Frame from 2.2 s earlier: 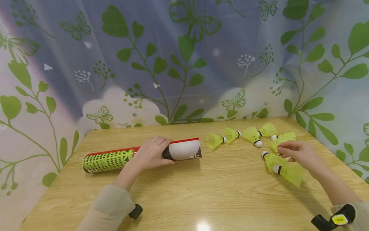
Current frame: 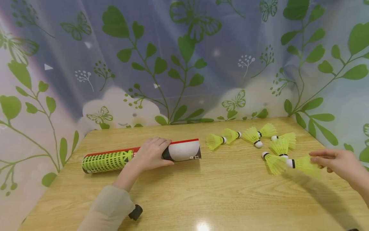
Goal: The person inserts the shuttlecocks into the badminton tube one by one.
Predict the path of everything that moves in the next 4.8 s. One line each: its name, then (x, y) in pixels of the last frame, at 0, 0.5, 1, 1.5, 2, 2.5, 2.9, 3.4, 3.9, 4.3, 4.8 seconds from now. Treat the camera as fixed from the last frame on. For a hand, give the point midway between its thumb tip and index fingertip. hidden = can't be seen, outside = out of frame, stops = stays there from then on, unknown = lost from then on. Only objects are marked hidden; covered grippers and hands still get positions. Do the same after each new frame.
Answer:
yellow shuttlecock: (302, 164) (279, 154) (255, 153) (241, 151) (227, 151) (217, 150) (210, 147) (206, 148) (203, 149) stops
right hand: (303, 152) (281, 144) (255, 142) (241, 142) (230, 142) (221, 142) (214, 141) (208, 142) (204, 143) (205, 144) (205, 147)

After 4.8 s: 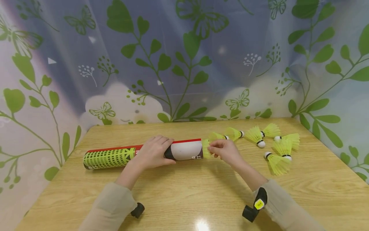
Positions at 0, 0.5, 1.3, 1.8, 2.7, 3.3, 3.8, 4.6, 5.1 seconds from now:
right hand: (207, 146) (205, 147) (202, 147) (202, 148) (203, 147) (228, 145) (254, 145) (287, 151) (283, 158)

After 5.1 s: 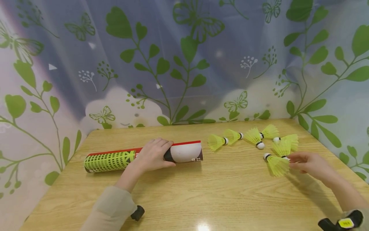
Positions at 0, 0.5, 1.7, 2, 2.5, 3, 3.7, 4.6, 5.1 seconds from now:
yellow shuttlecock: (276, 164) (274, 163) (249, 159) (242, 157) (228, 153) (215, 152) (208, 152) stops
right hand: (282, 158) (276, 158) (251, 150) (244, 147) (230, 144) (218, 142) (208, 144) (204, 145) (202, 145)

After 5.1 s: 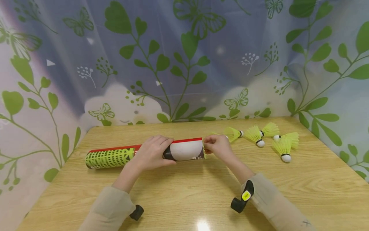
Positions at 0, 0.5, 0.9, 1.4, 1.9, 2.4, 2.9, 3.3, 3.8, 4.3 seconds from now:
right hand: (202, 143) (201, 142) (201, 142) (202, 142) (210, 145) (239, 142) (268, 140) (283, 137) (283, 137) (278, 141)

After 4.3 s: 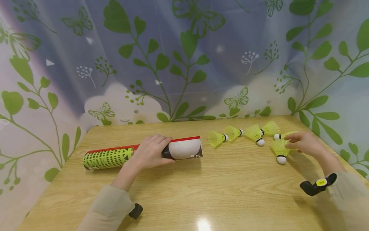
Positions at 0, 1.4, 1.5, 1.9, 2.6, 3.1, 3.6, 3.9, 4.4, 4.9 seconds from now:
yellow shuttlecock: (281, 151) (255, 149) (252, 148) (243, 148) (228, 143) (217, 144) (209, 144) (208, 144) (206, 144) (205, 145)
right hand: (279, 140) (256, 142) (254, 142) (246, 143) (233, 138) (222, 140) (213, 146) (210, 149) (209, 148) (204, 150)

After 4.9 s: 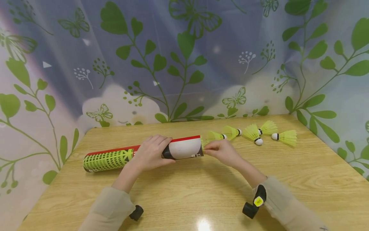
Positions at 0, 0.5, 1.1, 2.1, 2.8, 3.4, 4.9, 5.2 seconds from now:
yellow shuttlecock: (285, 137) (285, 137) (285, 137) (285, 137) (285, 137) (285, 137) (293, 140) (293, 138)
right hand: (202, 150) (201, 150) (201, 150) (234, 145) (273, 139) (289, 136) (295, 138) (296, 136)

